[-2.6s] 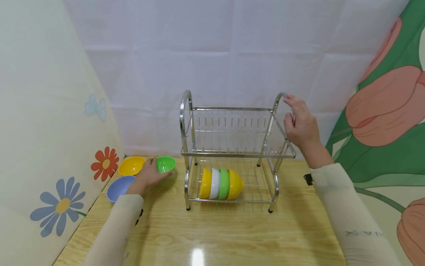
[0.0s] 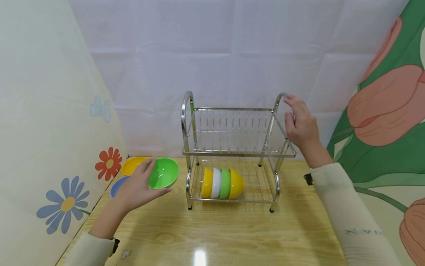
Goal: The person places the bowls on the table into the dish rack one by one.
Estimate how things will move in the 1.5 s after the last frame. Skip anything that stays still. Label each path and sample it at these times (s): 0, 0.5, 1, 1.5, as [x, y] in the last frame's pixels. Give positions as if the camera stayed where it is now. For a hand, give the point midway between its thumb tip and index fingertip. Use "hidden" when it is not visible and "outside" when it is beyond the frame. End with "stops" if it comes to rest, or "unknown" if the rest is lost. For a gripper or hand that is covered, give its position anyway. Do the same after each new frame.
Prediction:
green plastic bowl: [163, 173] [172, 176] [184, 177] [195, 181]
left hand: [162, 174] [172, 177] [184, 178] [197, 182]

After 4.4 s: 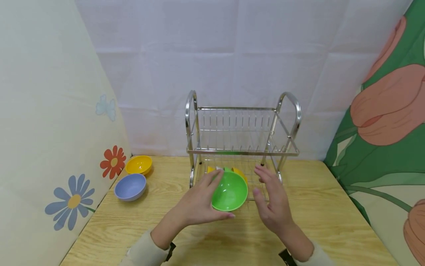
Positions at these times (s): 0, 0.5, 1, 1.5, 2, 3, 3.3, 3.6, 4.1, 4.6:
green plastic bowl: [230, 191] [230, 191] [231, 191] [233, 192] [235, 193] [239, 193] [240, 193] [241, 194] [247, 192] [256, 189]
left hand: [231, 193] [232, 193] [232, 193] [234, 194] [236, 195] [241, 195] [240, 196] [236, 194] [225, 189] [214, 183]
right hand: [258, 180] [252, 182] [247, 183] [246, 184] [246, 184] [249, 178] [249, 178] [249, 177] [252, 176] [261, 172]

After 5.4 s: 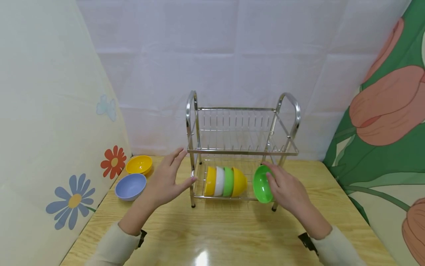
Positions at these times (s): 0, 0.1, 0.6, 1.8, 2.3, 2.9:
green plastic bowl: [264, 184] [264, 183] [264, 184] [257, 184] [253, 184] [250, 184]
left hand: [193, 165] [190, 162] [185, 143] [199, 109] [202, 102] [200, 100]
right hand: [268, 168] [268, 168] [266, 169] [256, 169] [251, 169] [247, 169]

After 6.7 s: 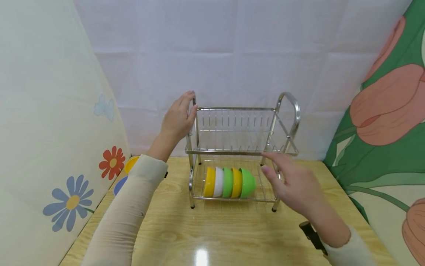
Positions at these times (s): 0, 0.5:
right hand: [265, 162] [286, 134]

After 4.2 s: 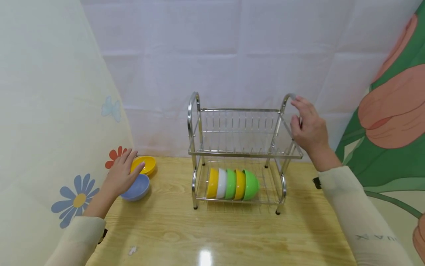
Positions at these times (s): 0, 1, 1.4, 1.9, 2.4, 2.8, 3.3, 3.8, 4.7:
left hand: [140, 158] [127, 175] [126, 179] [128, 184] [130, 187] [131, 188] [134, 189] stops

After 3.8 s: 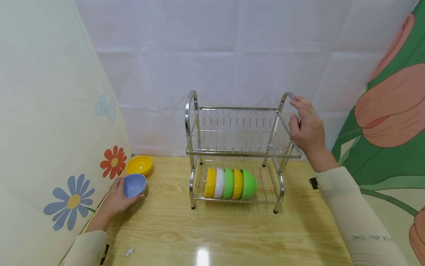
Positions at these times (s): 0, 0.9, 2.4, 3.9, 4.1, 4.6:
blue plastic bowl: [134, 186] [134, 186] [159, 181] [201, 189] [207, 190] [217, 193]
left hand: [132, 188] [131, 187] [160, 183] [203, 192] [208, 193] [218, 197]
right hand: [297, 107] [297, 107] [297, 112] [243, 181] [238, 183] [233, 184]

